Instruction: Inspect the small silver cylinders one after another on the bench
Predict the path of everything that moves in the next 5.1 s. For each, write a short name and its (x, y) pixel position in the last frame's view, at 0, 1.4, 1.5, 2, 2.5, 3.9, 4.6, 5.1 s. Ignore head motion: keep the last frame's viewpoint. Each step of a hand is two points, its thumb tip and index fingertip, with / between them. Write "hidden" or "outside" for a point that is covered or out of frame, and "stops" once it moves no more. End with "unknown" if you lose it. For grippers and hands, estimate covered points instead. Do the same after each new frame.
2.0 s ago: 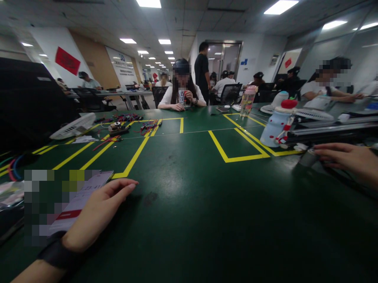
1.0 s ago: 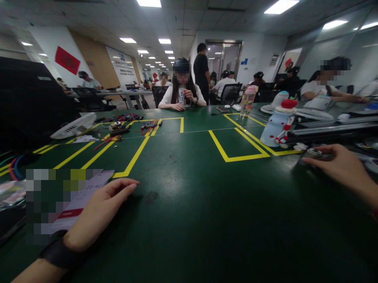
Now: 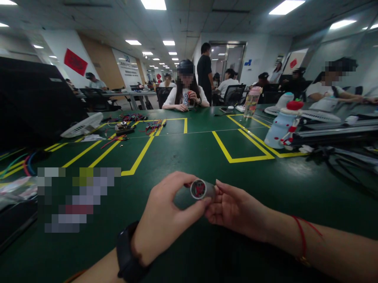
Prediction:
small silver cylinder: (201, 189) (209, 190) (210, 188) (316, 159) (314, 160) (314, 160) (267, 159) (203, 195)
left hand: (202, 197)/(201, 187) (202, 199)/(205, 196) (201, 198)/(203, 191) (150, 182)/(151, 180) (150, 185)/(152, 184) (150, 186)/(152, 184) (166, 189)/(169, 186) (213, 208)/(210, 194)
right hand: (217, 182)/(206, 196) (208, 204)/(203, 180) (210, 199)/(206, 177) (309, 159)/(322, 150) (200, 201)/(198, 197) (329, 153)/(325, 151) (272, 162)/(278, 148) (212, 193)/(200, 199)

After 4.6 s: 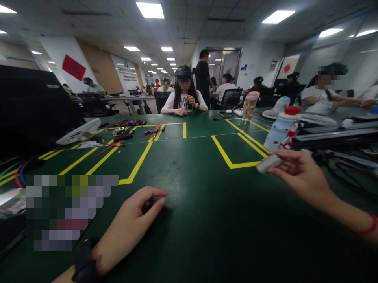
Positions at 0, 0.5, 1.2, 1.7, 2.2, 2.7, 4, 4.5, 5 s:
small silver cylinder: (269, 164) (206, 206) (207, 205) (206, 195) (207, 197) (213, 195) hidden (322, 167) (322, 167)
tiny metal ring: hidden hidden hidden hidden (202, 185) (206, 203) (287, 147) hidden hidden
left hand: (167, 199)/(170, 196) (217, 220)/(213, 205) (217, 221)/(211, 214) (210, 213)/(208, 190) (200, 184)/(203, 185) (205, 203)/(207, 200) (155, 193)/(157, 196) stops
right hand: (274, 168)/(279, 153) (215, 203)/(202, 210) (215, 205)/(208, 201) (211, 208)/(207, 186) (208, 213)/(204, 185) (213, 209)/(208, 190) (293, 151)/(289, 148) (328, 158)/(336, 157) (330, 157)/(340, 159)

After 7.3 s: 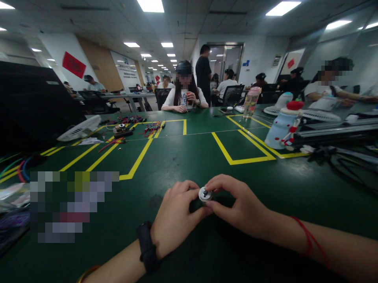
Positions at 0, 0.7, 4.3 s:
small silver cylinder: (205, 196) (217, 193) (331, 163)
left hand: (211, 209)/(211, 201) (201, 188)/(202, 188) (148, 195)/(152, 194)
right hand: (211, 204)/(207, 193) (218, 206)/(215, 190) (325, 163)/(340, 159)

